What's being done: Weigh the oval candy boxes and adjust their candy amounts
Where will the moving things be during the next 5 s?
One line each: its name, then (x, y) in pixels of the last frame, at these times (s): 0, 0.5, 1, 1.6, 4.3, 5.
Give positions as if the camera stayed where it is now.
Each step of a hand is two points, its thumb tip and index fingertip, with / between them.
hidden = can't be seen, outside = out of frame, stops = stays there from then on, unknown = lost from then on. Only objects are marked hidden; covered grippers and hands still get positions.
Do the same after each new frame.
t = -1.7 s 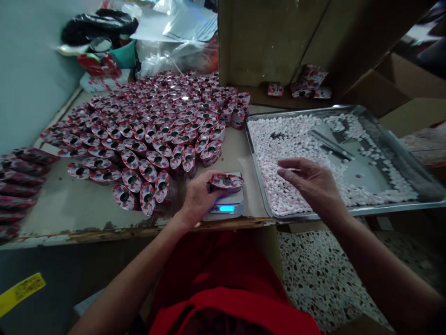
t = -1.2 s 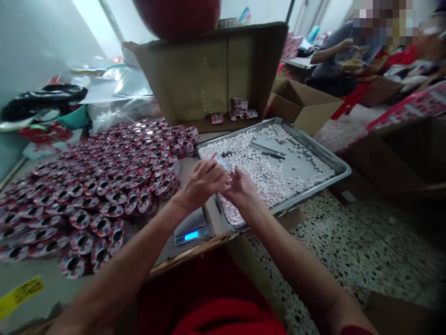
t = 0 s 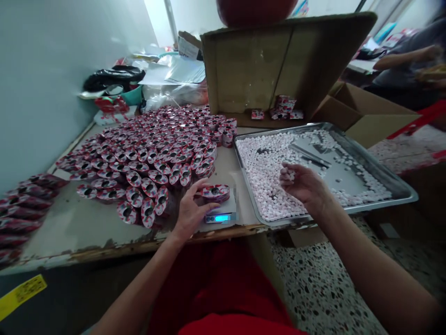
oval red patterned candy box: (215, 194) (212, 195) (212, 195) (212, 195) (63, 156) (51, 174)
handful of small white candies: (289, 175) (278, 171) (273, 175) (219, 188) hidden hidden
left hand: (219, 202)/(208, 182) (164, 204)/(163, 196) (180, 200)/(172, 185) (197, 206)/(191, 189) (66, 157)/(62, 157) (170, 137)/(178, 134)
right hand: (286, 168)/(288, 166) (275, 165)/(274, 163) (269, 170)/(265, 164) (213, 191)/(209, 191) unknown

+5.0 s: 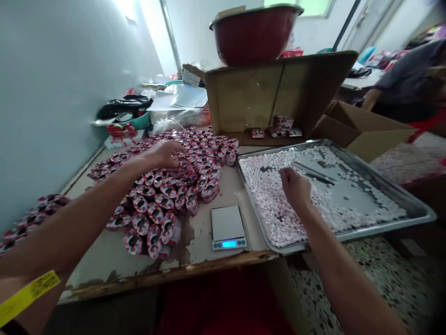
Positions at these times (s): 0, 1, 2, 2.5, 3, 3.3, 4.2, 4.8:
oval red patterned candy box: (180, 158) (231, 220) (234, 222) (267, 180) (271, 184) (264, 187) (226, 216) (226, 216)
handful of small white candies: hidden hidden hidden hidden hidden hidden (274, 205) (230, 201)
right hand: (283, 172)/(281, 173) (291, 194)/(294, 187) (266, 202)/(268, 195) (280, 187)/(277, 184) (275, 188)/(273, 182) (277, 192)/(274, 185) (269, 200)/(263, 191) (216, 207)/(231, 206)

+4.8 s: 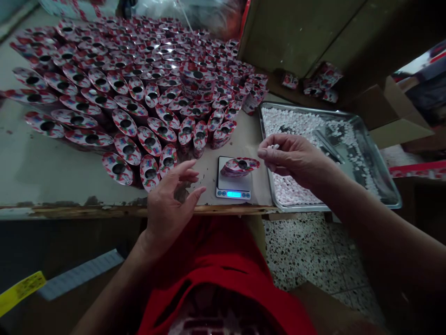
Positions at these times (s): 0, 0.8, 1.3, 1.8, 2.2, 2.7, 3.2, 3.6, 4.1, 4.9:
left hand: (201, 186)/(194, 163) (206, 186)/(205, 169) (206, 187)/(205, 167) (217, 190)/(212, 164) (214, 192)/(209, 167) (209, 190)/(205, 166) (211, 191)/(206, 166) (212, 192)/(209, 169) (209, 190)/(208, 167) (214, 188)/(214, 167)
right hand: (254, 152)/(263, 156) (239, 156)/(251, 160) (256, 146)/(264, 150) (290, 159)/(291, 155) (245, 159)/(248, 164) (257, 159)/(256, 150) (240, 162)/(244, 166) (241, 162)/(243, 166) (293, 149)/(296, 135) (249, 164)/(240, 165)

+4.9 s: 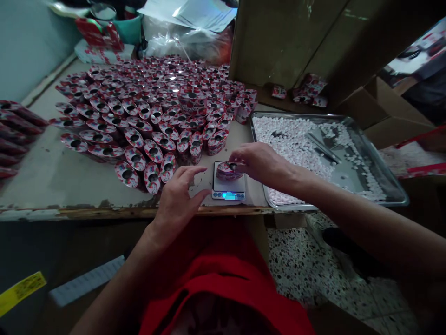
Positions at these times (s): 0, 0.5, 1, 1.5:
left hand: (207, 188)/(206, 169) (203, 188)/(203, 173) (210, 186)/(212, 170) (210, 193)/(212, 183)
right hand: (239, 165)/(230, 167) (259, 144)/(267, 143) (238, 162)/(235, 157) (246, 159)/(244, 153)

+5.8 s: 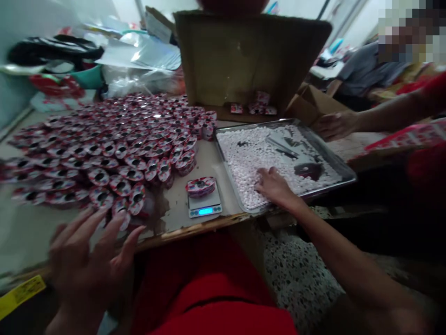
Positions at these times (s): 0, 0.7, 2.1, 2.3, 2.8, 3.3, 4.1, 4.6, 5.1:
oval red patterned candy box: (201, 187) (201, 187) (217, 162) (205, 174) (198, 188) (198, 188) (195, 177) (108, 168) outside
handful of small white candies: hidden hidden (246, 173) (259, 168) hidden hidden hidden hidden hidden
left hand: (141, 235)/(124, 219) (183, 210)/(168, 191) (223, 169)/(213, 161) (212, 182)/(201, 172) (171, 197)/(157, 182) (145, 194)/(132, 181) (188, 178)/(187, 171) unknown
right hand: (258, 183)/(258, 174) (257, 164)/(260, 165) (249, 165)/(248, 160) (257, 159)/(256, 154) (255, 187)/(257, 182) (248, 175)/(250, 173) unknown

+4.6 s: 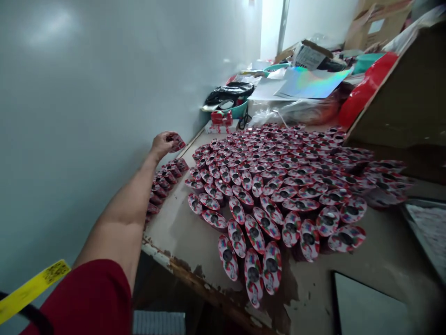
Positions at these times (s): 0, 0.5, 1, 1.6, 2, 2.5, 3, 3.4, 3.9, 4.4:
oval red patterned candy box: (263, 219) (191, 172) (191, 172) hidden hidden hidden hidden hidden hidden hidden
oval red patterned candy box: hidden (322, 286) (382, 316) (382, 316) (382, 316) (382, 316) (382, 316) (382, 316) (384, 317) (397, 315)

